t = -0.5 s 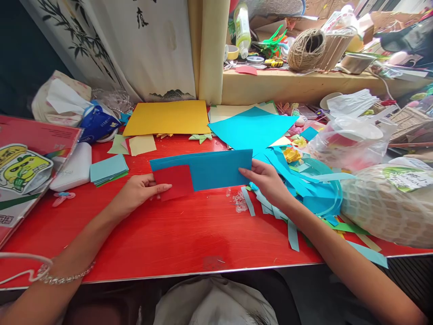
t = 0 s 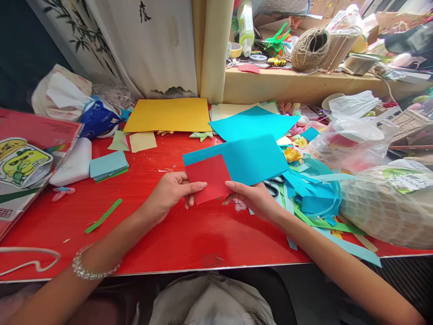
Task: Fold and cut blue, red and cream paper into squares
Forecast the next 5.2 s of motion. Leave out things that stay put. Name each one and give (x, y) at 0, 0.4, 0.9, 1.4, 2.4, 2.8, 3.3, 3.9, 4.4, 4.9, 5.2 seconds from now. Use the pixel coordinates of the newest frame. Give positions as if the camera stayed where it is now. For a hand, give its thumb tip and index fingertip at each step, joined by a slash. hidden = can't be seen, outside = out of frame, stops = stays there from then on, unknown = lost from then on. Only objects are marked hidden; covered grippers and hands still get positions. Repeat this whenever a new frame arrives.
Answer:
red paper square template: (208, 179) (211, 180) (210, 181) (209, 181) (171, 153) (165, 147) (171, 152) (193, 169) stops
folded blue paper: (245, 160) (247, 161) (244, 166) (247, 163) (202, 131) (199, 120) (215, 121) (237, 144) (237, 141) stops
black-handled scissors: (271, 188) (271, 188) (271, 188) (271, 188) (264, 178) (255, 164) (228, 194) stops
left hand: (207, 185)/(198, 193) (211, 185)/(205, 194) (210, 185)/(204, 193) (209, 185)/(207, 185) (172, 158)/(171, 159) (166, 153)/(164, 155) (171, 160)/(163, 164) (191, 175)/(187, 179) (191, 175)/(186, 179) (191, 176)/(189, 177) (190, 176)/(189, 177)
right hand: (228, 184)/(220, 187) (227, 183)/(221, 192) (226, 188)/(220, 194) (228, 183)/(221, 187) (271, 183)/(265, 174) (261, 175)/(255, 160) (223, 211)/(211, 194) (219, 203)/(212, 192) (217, 201)/(216, 202) (215, 202)/(225, 209) (214, 201)/(224, 209)

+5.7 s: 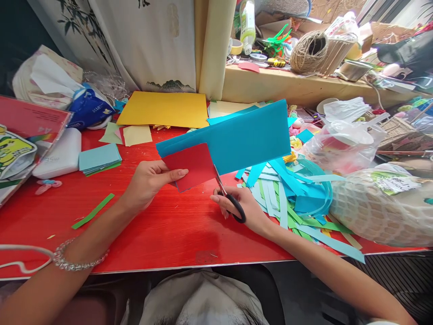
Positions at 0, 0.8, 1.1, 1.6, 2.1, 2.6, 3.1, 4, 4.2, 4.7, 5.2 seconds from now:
red paper square template: (190, 167) (192, 170) (192, 170) (193, 170) (194, 171) (195, 172) (196, 173) (198, 174) (198, 174) (199, 176) (194, 173)
folded blue paper: (239, 140) (237, 145) (237, 145) (236, 146) (231, 151) (225, 155) (225, 157) stops
left hand: (187, 172)/(184, 173) (189, 174)/(184, 178) (190, 175)/(184, 178) (190, 175)/(188, 177) (191, 175)/(189, 178) (191, 177)/(189, 180) (195, 177)/(192, 182) (197, 179)/(195, 184) (198, 179)/(195, 184) (198, 181)/(195, 187) (194, 179)/(188, 182)
right hand: (210, 197)/(226, 211) (210, 196)/(219, 204) (212, 196)/(223, 209) (211, 196)/(220, 206) (213, 195)/(223, 208) (213, 192)/(222, 207) (215, 192)/(218, 204) (216, 194)/(221, 204) (215, 192)/(220, 203) (220, 195)/(225, 205) (216, 188)/(212, 202)

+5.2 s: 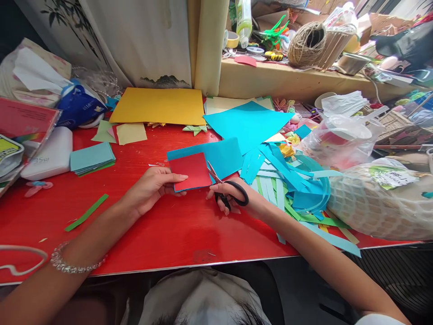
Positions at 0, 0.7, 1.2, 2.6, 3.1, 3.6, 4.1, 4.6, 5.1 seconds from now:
red paper square template: (189, 172) (178, 164) (188, 175) (180, 169) (178, 177) (177, 176) (170, 172) stops
folded blue paper: (222, 157) (212, 160) (221, 163) (212, 163) (216, 176) (215, 176) (203, 171) (208, 159) (210, 160)
black-handled scissors: (221, 185) (233, 177) (223, 194) (243, 159) (199, 151) (194, 148) (213, 155) (209, 183) (210, 186)
left hand: (190, 177)/(184, 181) (175, 172)/(172, 171) (187, 181)/(176, 185) (178, 176)/(171, 176) (177, 180)/(173, 181) (185, 178)/(185, 170) (181, 171)/(180, 166) stops
right hand: (212, 186)/(209, 200) (224, 176)/(214, 195) (208, 189)/(207, 209) (234, 157)/(221, 164) (191, 167)/(188, 152) (188, 166)/(183, 152) (199, 155)/(201, 166) (199, 179)/(201, 204) (200, 179)/(199, 207)

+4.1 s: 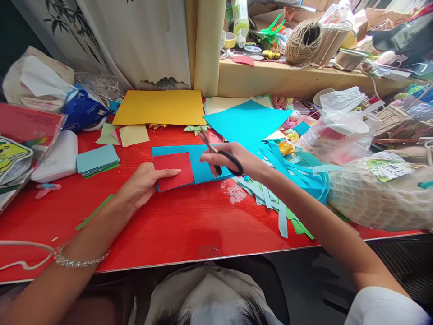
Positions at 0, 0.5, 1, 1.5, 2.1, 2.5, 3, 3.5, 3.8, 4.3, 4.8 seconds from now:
red paper square template: (174, 171) (171, 168) (174, 170) (179, 173) (179, 174) (180, 175) (180, 175) (181, 176) stops
folded blue paper: (205, 169) (209, 158) (211, 159) (213, 152) (215, 150) (213, 153) (213, 154) (216, 153) (217, 153) (217, 156) (219, 157)
black-handled scissors: (215, 153) (212, 180) (213, 183) (209, 179) (208, 179) (207, 179) (209, 181) (208, 178) stops
left hand: (184, 170)/(182, 165) (181, 167)/(180, 164) (184, 168)/(182, 165) (190, 172)/(187, 168) (189, 175)/(185, 175) (190, 174)/(187, 174) (191, 175)/(186, 177) (191, 178)/(188, 178) (191, 176)/(190, 177) stops
right hand: (201, 153)/(204, 164) (202, 176)/(204, 200) (204, 176)/(203, 203) (200, 171)/(205, 201) (195, 181)/(205, 198) (195, 181)/(205, 199) (196, 181)/(207, 200) (194, 179)/(205, 197) (193, 181)/(207, 196) (193, 179)/(206, 194) (192, 178)/(203, 192)

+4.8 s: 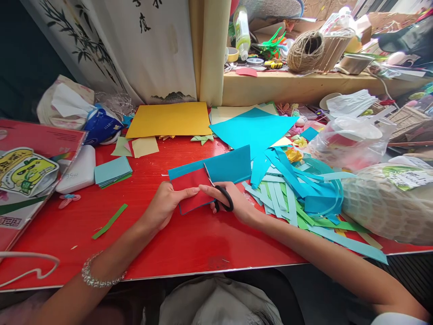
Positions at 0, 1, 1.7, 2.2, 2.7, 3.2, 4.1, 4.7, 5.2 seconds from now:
red paper square template: (191, 190) (195, 192) (195, 192) (190, 183) (186, 181) (196, 199) (185, 193) (186, 198) (189, 192)
folded blue paper: (227, 166) (231, 169) (233, 169) (226, 179) stops
black-handled scissors: (215, 187) (215, 184) (215, 184) (226, 173) (231, 176) (235, 176) (232, 173) stops
left hand: (201, 188)/(201, 188) (205, 190)/(204, 187) (206, 192)/(206, 189) (199, 184)/(199, 180) (195, 183)/(190, 181) (205, 200)/(204, 196) (176, 196)/(177, 187) (168, 201)/(181, 184) (165, 200)/(179, 184)
right hand: (201, 189)/(211, 202) (203, 184)/(212, 201) (204, 187)/(214, 198) (214, 174)/(211, 179) (230, 183)/(230, 158) (236, 183)/(231, 161) (203, 189)/(214, 196) (201, 192)/(212, 198) (202, 193)/(209, 199)

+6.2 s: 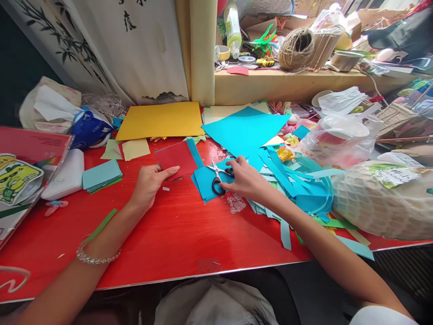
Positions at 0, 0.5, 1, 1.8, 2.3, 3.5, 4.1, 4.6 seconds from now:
red paper square template: (176, 160) (166, 154) (168, 156) (173, 159) (173, 159) (178, 164) (180, 165) (180, 168)
black-handled scissors: (220, 173) (218, 168) (212, 182) stops
left hand: (180, 169)/(178, 172) (172, 162)/(170, 166) (175, 166)/(174, 169) (178, 170)/(177, 173) (179, 171)/(178, 173) (183, 174)/(183, 179) (184, 175)/(184, 181) (186, 177)/(187, 182)
right hand: (221, 184)/(226, 170) (222, 180)/(215, 165) (203, 191)/(198, 186) (203, 190)/(198, 186) (202, 190)/(200, 189) (202, 189)/(210, 198) stops

